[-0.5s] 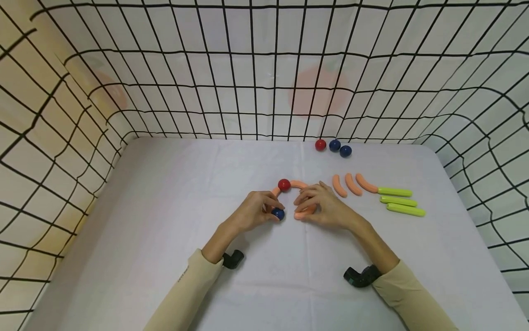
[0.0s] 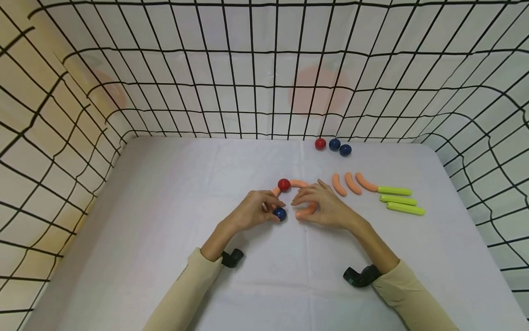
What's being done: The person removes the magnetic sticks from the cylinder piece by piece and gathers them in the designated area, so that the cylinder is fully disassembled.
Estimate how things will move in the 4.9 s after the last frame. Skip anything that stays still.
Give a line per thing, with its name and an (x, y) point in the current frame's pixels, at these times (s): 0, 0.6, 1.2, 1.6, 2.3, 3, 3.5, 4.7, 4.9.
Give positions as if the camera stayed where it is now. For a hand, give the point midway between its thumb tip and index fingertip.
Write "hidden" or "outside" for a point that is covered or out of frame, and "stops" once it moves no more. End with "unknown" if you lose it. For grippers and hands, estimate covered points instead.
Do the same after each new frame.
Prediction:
blue magnetic ball: (280, 214) (280, 214) (281, 214) (282, 215) (298, 188) (305, 145) stops
red magnetic ball: (284, 185) (284, 185) (284, 185) (284, 185) (282, 184) (275, 190) (269, 195) (271, 195) (272, 200)
red magnetic ball: hidden (315, 193) (315, 193) (315, 193) (313, 192) (308, 194) (301, 199) stops
curved peach magnetic stick: (307, 211) (304, 213) hidden hidden (306, 210) (304, 212) (298, 218) stops
curved peach magnetic stick: (275, 194) (274, 199) (274, 198) (274, 200) (273, 199) (267, 205) (261, 211) (261, 216) (261, 216)
curved peach magnetic stick: (300, 184) (300, 184) (300, 184) (300, 184) (296, 181) (292, 186) (286, 191) (288, 193) (290, 194)
left hand: (286, 213) (279, 201) (279, 206) (280, 208) (280, 207) (274, 215) (268, 221) (293, 198) (303, 199)
right hand: (298, 212) (284, 215) (282, 217) (281, 217) (300, 189) (309, 144) (307, 141) (315, 178) (315, 195)

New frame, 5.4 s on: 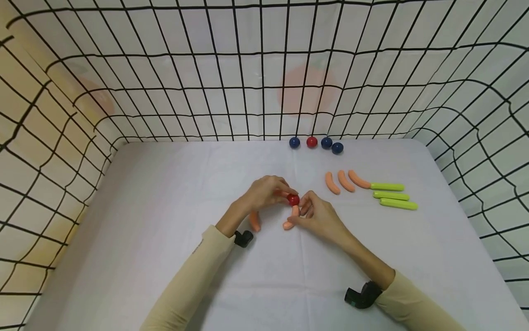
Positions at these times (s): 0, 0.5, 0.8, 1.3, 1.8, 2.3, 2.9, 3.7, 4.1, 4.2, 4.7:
red magnetic ball: (266, 215) (268, 229) (270, 230) (273, 238) stops
red magnetic ball: (293, 200) (284, 201) (284, 200) (282, 204) stops
curved peach magnetic stick: (293, 218) (298, 212) (299, 209) (298, 204) (299, 201) (300, 201) (321, 181) (317, 182) stops
curved peach magnetic stick: (254, 219) (281, 248) (285, 247) (291, 253) stops
curved peach magnetic stick: (275, 204) (269, 213) (270, 213) (269, 220) stops
left hand: (297, 199) (285, 201) (288, 202) (286, 205) stops
right hand: (299, 212) (301, 205) (301, 207) (303, 205) (306, 197) (309, 197) (328, 178) (320, 182) stops

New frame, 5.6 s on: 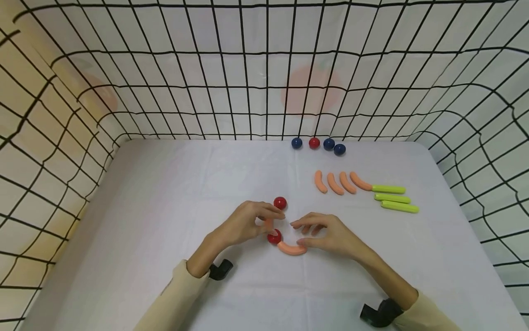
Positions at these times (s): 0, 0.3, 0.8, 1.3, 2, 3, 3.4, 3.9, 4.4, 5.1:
red magnetic ball: (274, 236) (275, 237) (275, 237) (272, 235) (272, 235) (272, 235) (272, 235) (268, 233) (261, 227) (262, 227)
curved peach magnetic stick: (291, 250) (291, 250) (292, 249) (305, 224) (313, 188) (313, 185) (311, 182) (311, 181) stops
curved peach magnetic stick: (269, 220) (271, 214) (270, 213) (268, 213) (267, 213) (267, 213) (267, 212) (268, 212) (267, 209) (268, 207)
left hand: (282, 223) (283, 238) (283, 240) (279, 239) (279, 238) (280, 238) (279, 238) (276, 235) (269, 214) (277, 204)
right hand: (298, 233) (295, 245) (296, 249) (309, 224) (318, 186) (319, 188) (318, 185) (318, 185) (286, 200) (284, 201)

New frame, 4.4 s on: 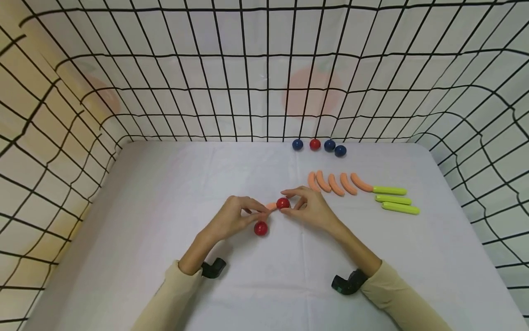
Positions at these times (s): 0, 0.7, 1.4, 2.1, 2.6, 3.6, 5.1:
red magnetic ball: (261, 228) (262, 228) (260, 228) (260, 228) (259, 228) (265, 225) (278, 218)
red magnetic ball: (283, 204) (283, 201) (294, 190) (280, 146) (279, 142) (285, 155) (285, 155)
left hand: (270, 215) (278, 205) (277, 204) (276, 205) (276, 205) (270, 201) (271, 214)
right hand: (287, 202) (285, 202) (295, 189) (286, 145) (285, 141) (285, 189) (279, 220)

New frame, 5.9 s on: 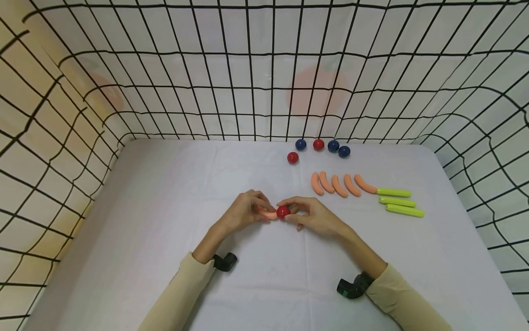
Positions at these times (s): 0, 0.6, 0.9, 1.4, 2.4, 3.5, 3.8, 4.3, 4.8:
red magnetic ball: (283, 212) (284, 211) (284, 211) (284, 208) (282, 147) stops
curved peach magnetic stick: (267, 215) (268, 214) (268, 214) (268, 214) (267, 214) (268, 215) (269, 211) (271, 209) (277, 210)
left hand: (276, 216) (277, 214) (277, 215) (277, 215) (275, 217) (276, 216) (279, 213) (270, 207) (273, 207)
right hand: (285, 212) (286, 210) (287, 210) (287, 207) (286, 145) (284, 143) (294, 144) (322, 178) (325, 198)

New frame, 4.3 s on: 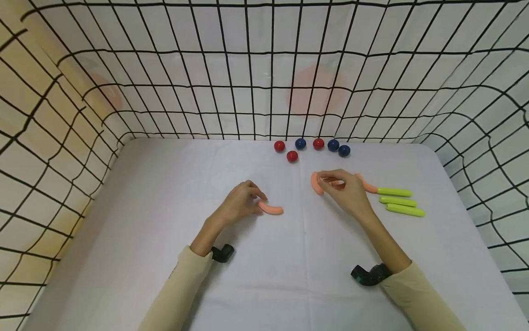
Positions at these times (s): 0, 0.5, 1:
right hand: (322, 177) (325, 197) unknown

